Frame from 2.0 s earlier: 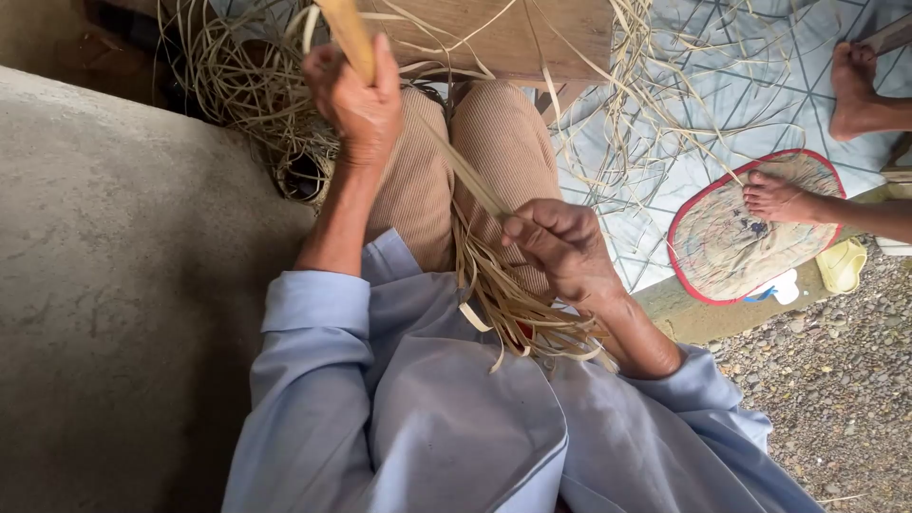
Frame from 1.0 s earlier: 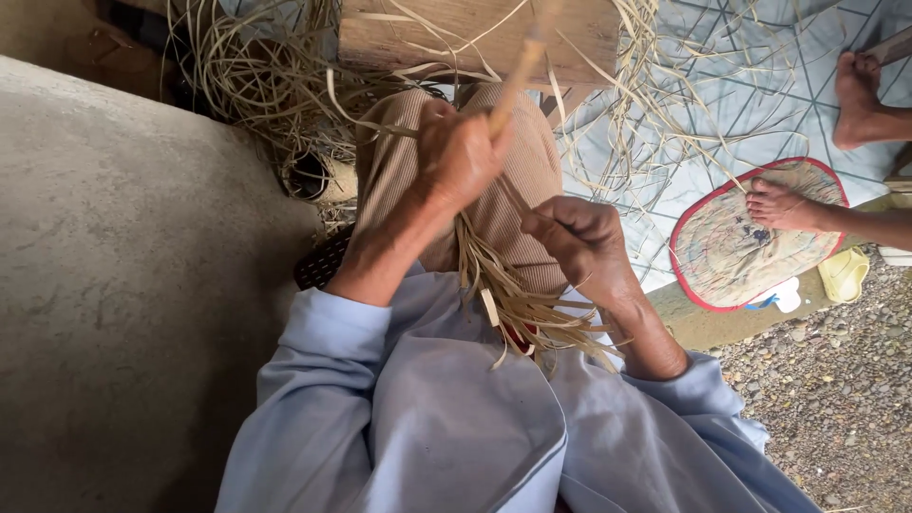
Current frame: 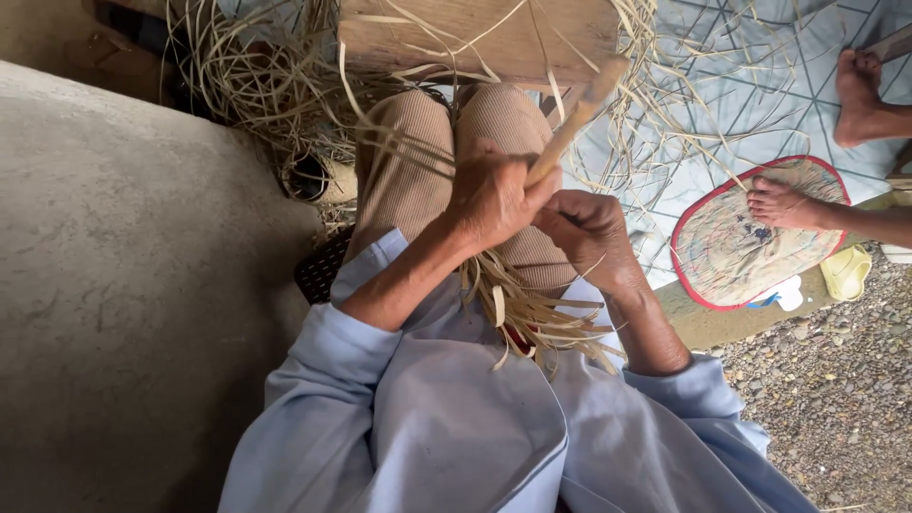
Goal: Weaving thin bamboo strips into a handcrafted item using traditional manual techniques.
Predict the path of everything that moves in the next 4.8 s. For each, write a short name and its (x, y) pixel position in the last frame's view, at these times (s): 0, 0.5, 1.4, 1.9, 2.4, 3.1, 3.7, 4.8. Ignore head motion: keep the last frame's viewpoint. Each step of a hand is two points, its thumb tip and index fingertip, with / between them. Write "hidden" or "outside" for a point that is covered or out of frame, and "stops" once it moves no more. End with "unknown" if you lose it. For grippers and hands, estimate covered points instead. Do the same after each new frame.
flat bamboo scraper stick: (542, 168) (429, 85) (269, 72) (535, 169) (464, 122) (405, 114) (441, 180) (347, 165)
pair of long thin bamboo strips: (435, 154) (457, 143) (374, 130) (436, 149) (385, 145) (433, 128) (445, 122) (440, 102)
left hand: (557, 168)/(526, 203) (447, 88)/(428, 125) (292, 56)/(278, 90) (551, 181)/(524, 198) (486, 148)/(467, 171) (408, 117)/(405, 122) (493, 178)/(485, 185) (408, 169)/(396, 172)
right hand: (530, 212)/(533, 231) (626, 244)/(625, 237) (546, 199)/(538, 206) (518, 211)/(518, 223) (536, 224)/(538, 238) (520, 203)/(516, 218) (506, 191)/(503, 210) (492, 186)/(488, 198)

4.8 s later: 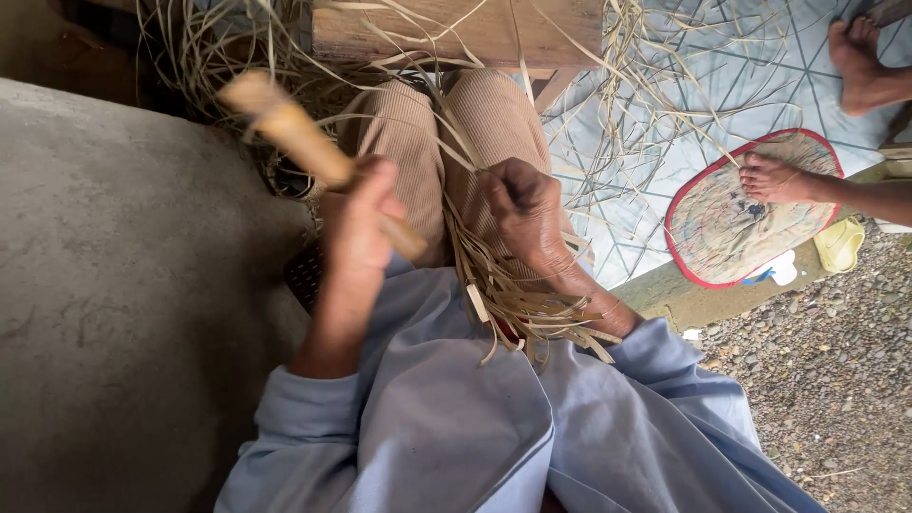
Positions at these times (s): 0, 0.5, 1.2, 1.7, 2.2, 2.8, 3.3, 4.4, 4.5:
flat bamboo scraper stick: (328, 162) (367, 165) (495, 171) (460, 126) (313, 82) (499, 217) (329, 60) (481, 117) (446, 98)
pair of long thin bamboo strips: (420, 93) (396, 141) (401, 135) (368, 137) (362, 144) (381, 132) (400, 130) (387, 130) (449, 163)
left hand: (391, 164)/(379, 167) (425, 146)/(409, 153) (518, 187)/(489, 206) (470, 134)/(462, 169) (332, 83)/(325, 115) (519, 178)/(516, 192) (347, 45)/(345, 75) (499, 137)/(482, 162) (472, 110)/(453, 138)
right hand: (479, 178)/(475, 190) (450, 185)/(450, 205) (484, 212)/(487, 218) (504, 218)/(505, 234) (555, 232)/(556, 243) (524, 186)/(528, 188) (503, 221)/(494, 236) (535, 246)/(524, 261) (548, 259)/(542, 273)

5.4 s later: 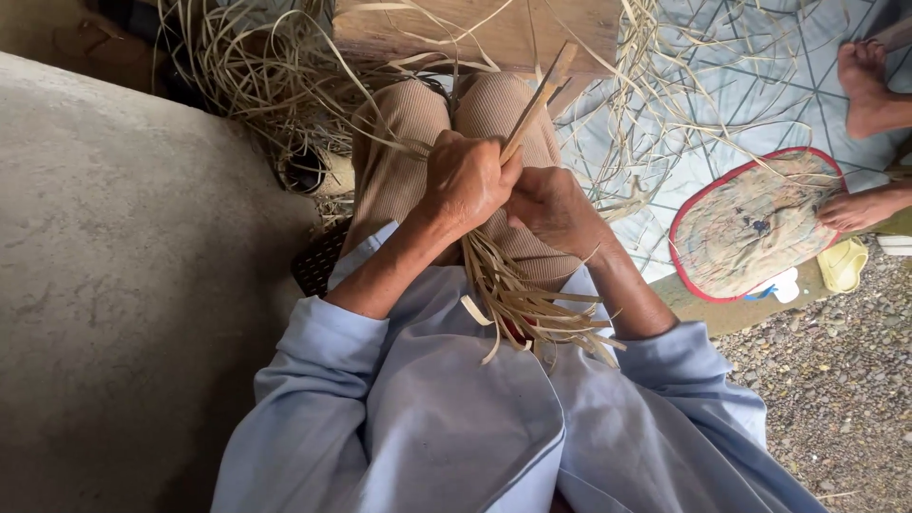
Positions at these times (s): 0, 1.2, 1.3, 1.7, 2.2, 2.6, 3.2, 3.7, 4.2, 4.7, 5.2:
flat bamboo scraper stick: (510, 148) (523, 150) (496, 129) (380, 81) (509, 200) (452, 109) (437, 90) (509, 121) (424, 101) (514, 155) (273, 45)
pair of long thin bamboo strips: (405, 144) (405, 141) (402, 142) (410, 144) (413, 123) (394, 114) (458, 155) (421, 127) (449, 164) (407, 146) (383, 87)
left hand: (519, 149)/(497, 177) (534, 173)/(510, 183) (511, 159)/(487, 174) (394, 94)/(384, 121) (551, 183)/(552, 171) (478, 99)/(474, 138) (455, 104)/(438, 137) (521, 154)/(506, 163) (442, 117)/(430, 139) (524, 172)/(506, 179) (285, 25)/(261, 43)
right hand: (508, 199)/(508, 217) (516, 211)/(516, 228) (524, 219)/(525, 239) (559, 243)/(557, 251) (544, 198)/(557, 211) (526, 200)/(517, 204) (525, 221)/(543, 243) (551, 240)/(547, 265) (615, 211)/(636, 165) (509, 207)/(500, 215) (547, 191)/(547, 205)

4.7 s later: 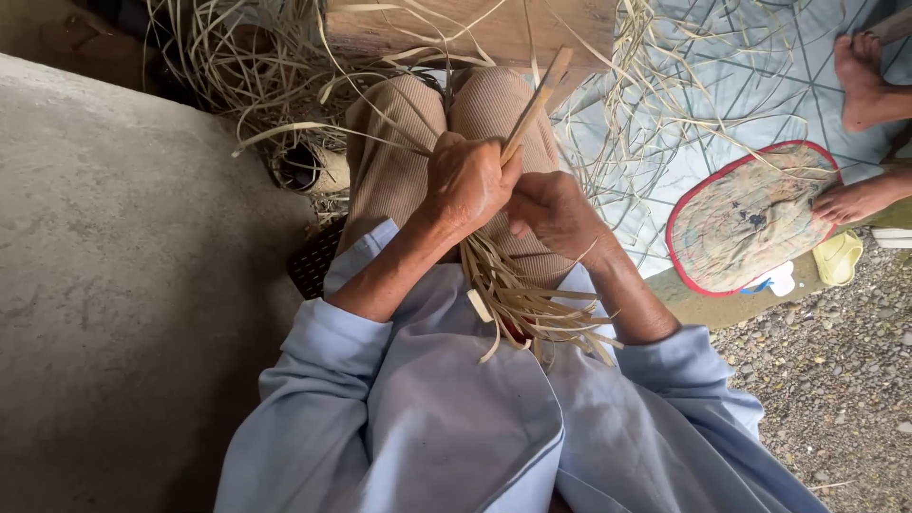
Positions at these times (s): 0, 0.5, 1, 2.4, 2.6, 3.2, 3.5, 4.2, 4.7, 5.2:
flat bamboo scraper stick: (510, 148) (263, 36) (464, 150) (525, 169) (484, 130) (328, 74) (470, 138) (387, 61) (328, 37) (534, 140)
pair of long thin bamboo strips: (402, 140) (377, 79) (436, 102) (412, 140) (393, 138) (370, 131) (398, 109) (438, 116) (388, 115) (419, 134)
left hand: (521, 166)/(502, 173) (275, 15)/(250, 34) (511, 177)/(498, 182) (547, 173)/(511, 195) (501, 156)/(477, 170) (347, 69)/(331, 104) (492, 136)/(494, 124) (412, 45)/(415, 76) (358, 33)/(342, 55) (544, 169)/(526, 174)
right hand: (505, 201)/(496, 210) (544, 185)/(544, 199) (517, 174)/(511, 193) (513, 205)/(523, 226) (508, 215)/(515, 243) (556, 239)/(553, 250) (545, 197)/(544, 202) (526, 210)/(521, 233) (531, 230)/(525, 243) (534, 220)/(537, 242)

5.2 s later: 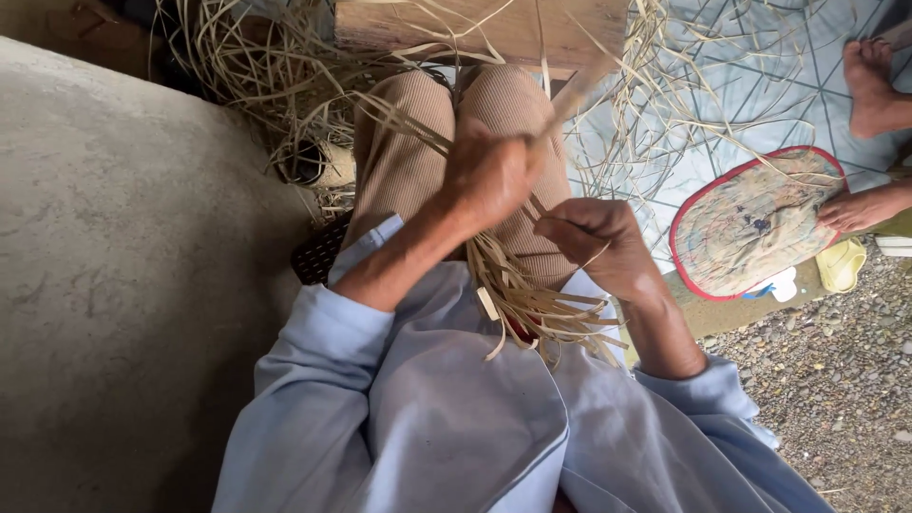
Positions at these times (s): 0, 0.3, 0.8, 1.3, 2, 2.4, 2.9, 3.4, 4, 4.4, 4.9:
flat bamboo scraper stick: (539, 143) (429, 80) (421, 84) (530, 137) (499, 132) (488, 134) (381, 105) (444, 156) (331, 104) (425, 144) (276, 89)
pair of long thin bamboo strips: (425, 134) (448, 147) (441, 141) (418, 146) (405, 143) (400, 149) (424, 113) (464, 129) (425, 106) (455, 136) (381, 96)
left hand: (548, 172)/(530, 176) (442, 90)/(429, 113) (439, 73)/(425, 94) (541, 153)/(527, 177) (512, 156)/(492, 177) (505, 154)/(484, 175) (412, 109)/(401, 124) (512, 174)/(493, 175) (402, 100)/(394, 94) (473, 152)/(465, 159) (295, 106)/(265, 92)
right hand: (538, 222)/(540, 244) (580, 255)/(573, 251) (553, 225)/(553, 231) (560, 230)/(558, 245) (518, 200)/(527, 162) (533, 202)/(525, 213) (525, 181)/(520, 199) (498, 182)/(496, 206) (500, 184)/(495, 204) (493, 183)/(491, 204) (521, 179)/(517, 192)

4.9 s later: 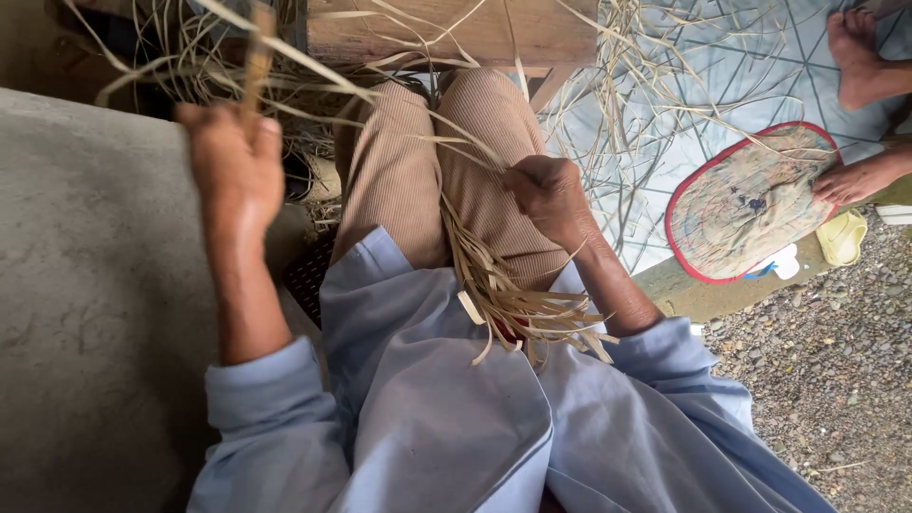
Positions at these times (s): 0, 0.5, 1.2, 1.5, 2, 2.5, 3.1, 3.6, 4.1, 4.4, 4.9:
flat bamboo scraper stick: (251, 108) (511, 170) (312, 78) (323, 88) (453, 152) (261, 59) (518, 184) (341, 69) (484, 203) (461, 178) (234, 64)
pair of long thin bamboo strips: (356, 107) (393, 153) (355, 140) (381, 143) (391, 152) (362, 130) (401, 143) (378, 143) (397, 121) (383, 152) (337, 127)
left hand: (271, 124)/(240, 113) (539, 177)/(507, 195) (331, 77)/(323, 106) (355, 77)/(368, 89) (484, 129)/(472, 137) (277, 38)/(277, 52) (533, 186)/(511, 193) (364, 79)/(350, 105) (521, 199)/(505, 191) (489, 151)/(473, 157) (239, 40)/(248, 75)
right hand: (504, 178)/(501, 192) (498, 207)/(510, 226) (566, 243)/(559, 258) (533, 204)/(527, 216) (508, 190)/(504, 207) (517, 245)/(513, 258) (503, 209)/(510, 233) (554, 254)/(546, 266) (526, 186)/(525, 202) (514, 199)/(508, 211) (521, 250)/(520, 257)

